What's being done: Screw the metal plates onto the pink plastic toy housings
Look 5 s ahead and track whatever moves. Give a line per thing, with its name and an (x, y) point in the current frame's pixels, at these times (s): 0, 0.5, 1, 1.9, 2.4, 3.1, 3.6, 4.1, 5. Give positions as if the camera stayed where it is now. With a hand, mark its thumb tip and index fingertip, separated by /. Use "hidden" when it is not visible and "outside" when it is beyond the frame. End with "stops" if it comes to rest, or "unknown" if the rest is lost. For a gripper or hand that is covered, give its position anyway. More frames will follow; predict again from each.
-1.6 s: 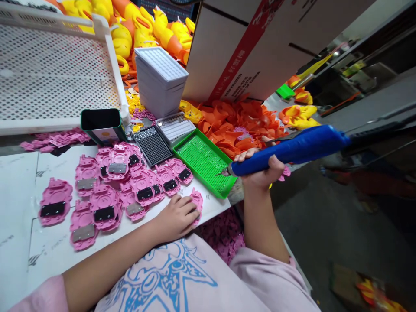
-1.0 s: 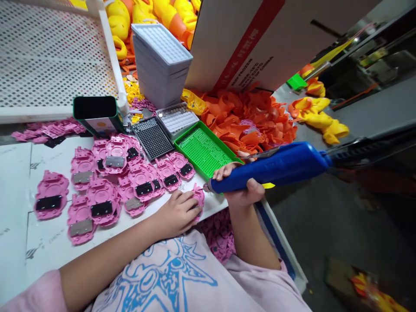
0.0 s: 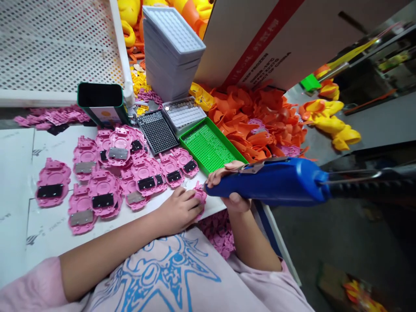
blue electric screwdriver: (270, 183) (327, 156) (317, 151) (305, 144) (285, 170) (275, 184) (373, 185) (298, 138) (337, 146)
pink toy housing: (199, 198) (199, 196) (200, 197) (200, 197) (200, 196) (200, 196) (221, 214) hidden hidden
pink toy housing with black plate: (187, 163) (187, 163) (187, 163) (187, 163) (187, 163) (187, 163) (187, 163) (188, 162) (201, 199)
left hand: (200, 218)/(204, 209) (199, 218)/(202, 209) (199, 217)/(202, 209) (198, 218)/(202, 210) (199, 218)/(204, 208) (201, 217)/(204, 209) (216, 255)/(225, 228) (195, 173)/(195, 166) (200, 213)/(205, 209)
right hand: (232, 196)/(228, 170) (293, 161)/(281, 152) unknown

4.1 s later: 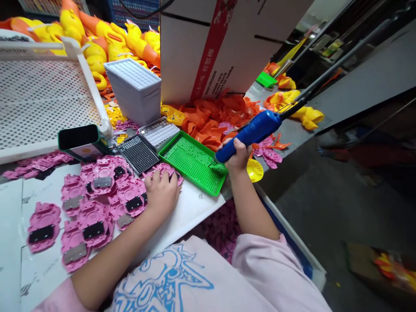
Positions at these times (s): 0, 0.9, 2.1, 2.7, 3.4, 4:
blue electric screwdriver: (250, 135) (268, 137) (232, 174) (272, 149) (243, 135) (244, 135)
pink toy housing with black plate: (170, 176) (190, 207) stops
left hand: (179, 184)/(178, 178) (191, 222)/(195, 216) (194, 222)/(197, 216) (194, 225)/(196, 216) stops
right hand: (236, 139)/(232, 142) (255, 145)/(241, 142) (211, 188)/(206, 170) (248, 158)/(239, 148) (228, 139)/(227, 144) (231, 140)/(229, 143)

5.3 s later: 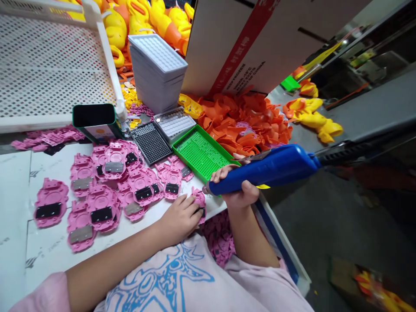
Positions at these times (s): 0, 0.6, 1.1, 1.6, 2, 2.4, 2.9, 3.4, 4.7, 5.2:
blue electric screwdriver: (265, 171) (257, 176) (256, 173) (253, 188) (260, 182) (338, 200) (288, 152) (272, 140) (263, 178) (254, 179)
pink toy housing with black plate: (172, 184) (172, 184) (172, 184) (172, 184) (172, 184) (172, 184) (184, 194) (191, 206) stops
left hand: (200, 221)/(203, 213) (200, 219)/(203, 212) (201, 219)/(203, 213) (201, 219)/(203, 214) (201, 222)/(203, 214) (196, 220)/(203, 209) (185, 207)/(190, 198) (190, 228)/(197, 212) stops
right hand: (245, 182)/(229, 175) (234, 188)/(226, 167) (234, 185)/(225, 171) (223, 202)/(219, 176) (240, 193)/(230, 179) (301, 201)/(278, 188) (270, 148)/(262, 152) (257, 137)/(254, 142) (242, 187)/(231, 170) (230, 189)/(224, 169)

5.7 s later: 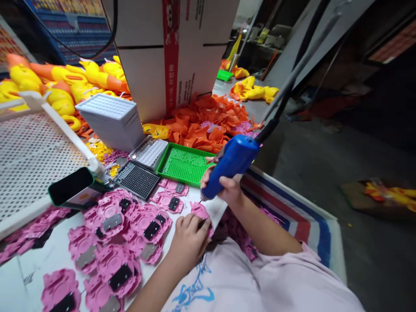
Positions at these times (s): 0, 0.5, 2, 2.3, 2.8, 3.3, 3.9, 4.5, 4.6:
blue electric screwdriver: (229, 166) (233, 130) (225, 165) (225, 167) (226, 180) (240, 174) (252, 131) (237, 130) (236, 129)
pink toy housing with gray plate: (176, 186) (176, 186) (176, 186) (176, 186) (176, 186) (176, 186) (176, 186) (176, 186) (189, 195)
left hand: (208, 235)/(211, 220) (209, 237)/(210, 221) (211, 239)/(212, 224) (211, 239)/(212, 223) (212, 238)/(212, 223) (209, 236)/(213, 225) (204, 206)/(192, 193) (202, 210)/(192, 196) (205, 214)/(198, 201)
right hand: (221, 175)/(212, 167) (222, 131)/(222, 134) (214, 176)/(207, 176) (215, 178)/(206, 173) (208, 200)/(198, 186) (229, 190)/(217, 179) (239, 135)/(236, 140) (225, 135)/(224, 138) (224, 134)/(224, 138)

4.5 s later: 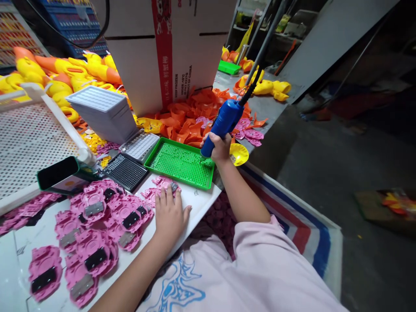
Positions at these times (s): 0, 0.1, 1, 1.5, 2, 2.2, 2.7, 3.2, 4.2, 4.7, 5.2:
blue electric screwdriver: (222, 127) (221, 127) (220, 126) (217, 126) (221, 137) (207, 154) (200, 160) (197, 159) (215, 126) (212, 128) (226, 121)
pink toy housing with gray plate: (169, 185) (173, 190) (183, 206) stops
pink toy housing with black plate: (152, 196) (155, 199) (161, 203) (159, 202) (159, 202) (159, 203) (158, 203) stops
left hand: (185, 205)/(177, 191) (187, 210)/(181, 196) (187, 221)/(189, 210) stops
right hand: (209, 132)/(210, 135) (208, 131)/(210, 135) (208, 130)/(209, 135) (205, 130)/(207, 135) (210, 146)/(203, 147) (195, 167)/(189, 163) (186, 177)/(184, 165) (189, 173)/(184, 165) (206, 130)/(207, 135) (203, 132)/(206, 135) (216, 125)/(212, 129)

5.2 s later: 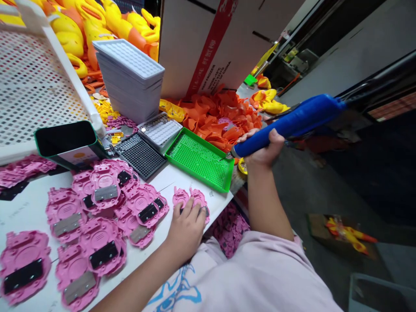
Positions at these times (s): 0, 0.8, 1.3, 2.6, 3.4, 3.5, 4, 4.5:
blue electric screwdriver: (286, 127) (253, 161) (259, 173) (258, 128) (255, 159) (253, 161) (246, 166) (269, 153)
pink toy housing with black plate: (180, 198) (181, 199) (181, 198) (190, 201) stops
left hand: (203, 219)/(206, 211) (205, 220)/(206, 210) (202, 221)/(206, 210) (202, 228)/(211, 213) (199, 223)/(203, 209) stops
right hand: (274, 128)/(259, 132) (236, 174)/(224, 164) (242, 190)/(226, 175) (246, 129)/(242, 133) (242, 170)/(225, 158) (239, 169)/(223, 157) (221, 186)/(212, 163) (249, 160)/(238, 152)

